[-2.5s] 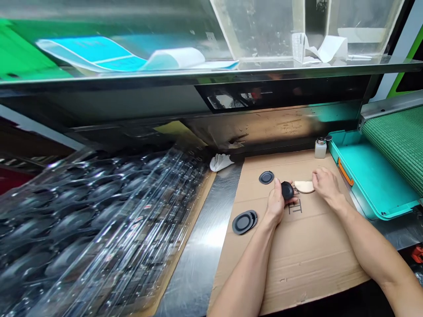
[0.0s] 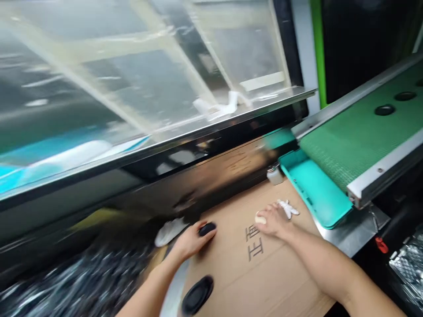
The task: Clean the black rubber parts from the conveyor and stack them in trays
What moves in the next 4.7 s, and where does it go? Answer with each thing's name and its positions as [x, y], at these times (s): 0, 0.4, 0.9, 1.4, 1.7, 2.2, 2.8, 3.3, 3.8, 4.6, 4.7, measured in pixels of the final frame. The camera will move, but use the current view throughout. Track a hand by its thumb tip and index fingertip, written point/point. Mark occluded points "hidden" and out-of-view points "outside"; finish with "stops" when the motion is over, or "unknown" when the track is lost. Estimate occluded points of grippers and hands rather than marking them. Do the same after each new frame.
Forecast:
black rubber disc: [385, 110] [385, 110] [391, 113] [252, 193] [250, 229] [243, 230] [246, 229] [246, 227] [250, 228] [247, 228] [246, 228]
cream half-round sponge: [260, 219] [258, 221] [257, 218] [255, 214] [254, 212] [244, 222] [244, 220] [248, 218] [249, 214] [247, 233] [250, 217]

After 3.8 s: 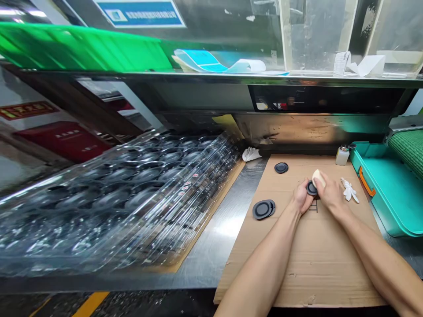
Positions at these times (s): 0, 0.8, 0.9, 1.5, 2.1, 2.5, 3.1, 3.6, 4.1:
black rubber disc: [312, 188] [311, 187] [311, 187] [319, 203] [316, 199] [301, 182] [310, 186] [314, 190] [314, 187]
cream half-round sponge: [317, 177] [311, 190] [317, 179] [323, 182] [329, 188] hidden hidden hidden hidden
small twisted white cloth: [349, 190] [349, 190] [349, 190] [349, 190] [331, 186] [317, 182] [323, 191] [323, 186] [324, 181]
left hand: [307, 177]/[317, 177] [307, 177]/[317, 178] [308, 179]/[316, 178] [324, 187]/[323, 176] [320, 210]/[319, 191] [315, 180]/[305, 183] [306, 180]/[315, 182] [312, 178]/[317, 185] [314, 179]/[318, 185]
right hand: [312, 185]/[315, 176] [317, 186]/[314, 178] [318, 183]/[318, 175] [324, 184]/[325, 183] [341, 180]/[343, 181] [316, 182]/[314, 187] [321, 182]/[319, 184] [319, 185]/[317, 186] [322, 184]/[320, 188]

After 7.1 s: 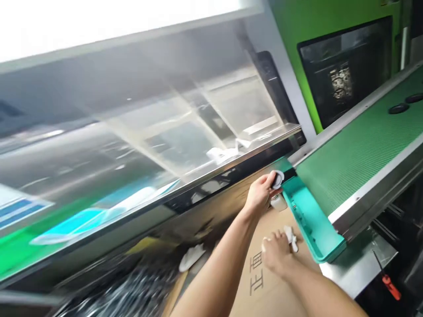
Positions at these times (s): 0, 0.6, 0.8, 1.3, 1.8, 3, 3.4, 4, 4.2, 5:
black rubber disc: [277, 180] [240, 264] [247, 255] [242, 258] [238, 266] hidden hidden [240, 263] [242, 264] [233, 264]
cream half-round sponge: [264, 244] [236, 262] [234, 273] [234, 267] [235, 269] [236, 268] [234, 259] [254, 239] [236, 260] [242, 287]
small twisted white cloth: [291, 238] [291, 238] [291, 238] [291, 238] [291, 238] [291, 238] [291, 238] [291, 238] [291, 238] [261, 254]
left hand: [277, 172]/[279, 178] [243, 262]/[241, 256] [237, 258]/[244, 251] [239, 261]/[243, 249] [232, 261]/[239, 256] [238, 259]/[243, 247] [237, 257]/[241, 251] [230, 259]/[238, 250] [233, 258]/[241, 251] [223, 264]/[231, 250]
right hand: [266, 250]/[266, 247] [245, 267]/[241, 257] [242, 274]/[239, 265] [246, 272]/[242, 261] [248, 272]/[241, 266] [243, 262]/[246, 253] [242, 258]/[248, 247] [260, 231]/[264, 225] [244, 251]/[248, 244] [269, 232]/[276, 231]

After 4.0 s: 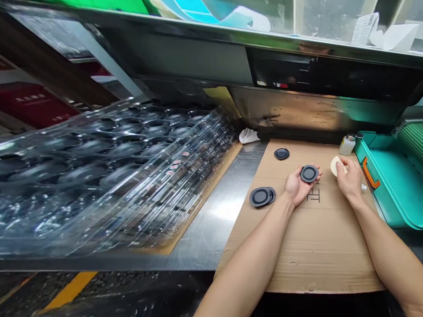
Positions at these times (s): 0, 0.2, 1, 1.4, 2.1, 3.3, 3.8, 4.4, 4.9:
black rubber disc: [309, 173] [310, 176] [302, 170] [309, 181] [306, 179] [315, 189] stops
cream half-round sponge: [336, 166] [324, 170] [323, 195] stops
small twisted white cloth: [364, 187] [364, 187] [337, 181] [318, 176] [329, 179] [342, 164] [352, 134] [337, 131] [317, 177]
left hand: [302, 165]/[312, 163] [304, 166]/[315, 165] [295, 164]/[304, 159] [302, 166]/[318, 179] [302, 171]/[318, 177] [313, 168]/[321, 183] [317, 169]/[323, 186] [313, 169]/[322, 183] [313, 168]/[320, 184]
right hand: [340, 163]/[339, 160] [328, 168]/[326, 165] [341, 169]/[343, 172] [319, 176]/[315, 180] [323, 174]/[323, 180] [341, 150]/[341, 155] [351, 133]/[356, 134] [335, 129]/[338, 131] [319, 177]/[319, 182]

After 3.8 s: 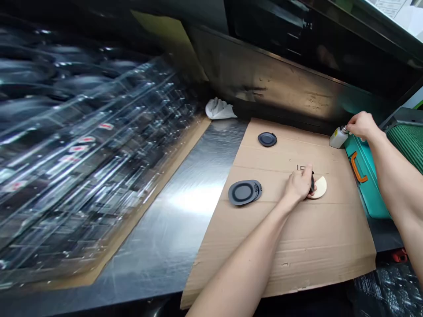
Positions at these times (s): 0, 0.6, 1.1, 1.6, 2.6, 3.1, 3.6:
black rubber disc: [311, 182] [310, 180] [309, 182] [310, 186] [298, 173] [301, 171] [297, 175]
cream half-round sponge: [320, 188] [320, 188] [320, 188] [320, 188] [321, 202] [319, 170] [315, 176]
small twisted white cloth: [346, 129] [341, 126] [312, 173] [312, 175] [334, 181] [345, 184] [345, 184]
left hand: [312, 164]/[316, 182] [307, 163]/[316, 179] [307, 162]/[314, 180] [309, 167]/[314, 186] [295, 164]/[311, 172] [295, 158]/[309, 164] [297, 163]/[310, 166]
right hand: [345, 128]/[349, 129] [338, 123]/[338, 126] [314, 173]/[312, 178] [313, 177]/[313, 184] [320, 193]/[316, 179] [315, 176]/[314, 168] [312, 177]/[310, 174]

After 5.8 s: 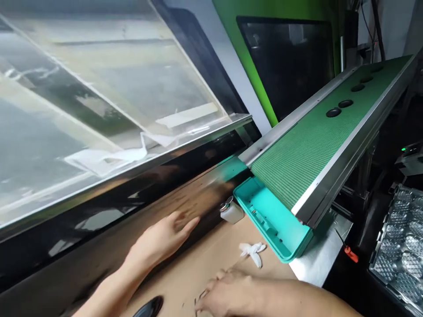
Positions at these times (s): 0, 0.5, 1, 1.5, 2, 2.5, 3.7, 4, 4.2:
black rubber disc: [333, 112] [332, 112] [228, 183] [202, 292] [201, 294] [192, 296] [196, 303] [189, 301] [187, 305]
cream half-round sponge: hidden hidden hidden [204, 278] [199, 277] [203, 280] [200, 287] [218, 253] [221, 255]
left hand: [200, 219]/[192, 215] [333, 114]/[329, 111] [235, 180]/[234, 178] [186, 294]/[196, 277] [190, 285]/[198, 274] [183, 287]/[195, 274] [186, 288]/[198, 277] [172, 301]/[187, 280] [172, 302]/[185, 281]

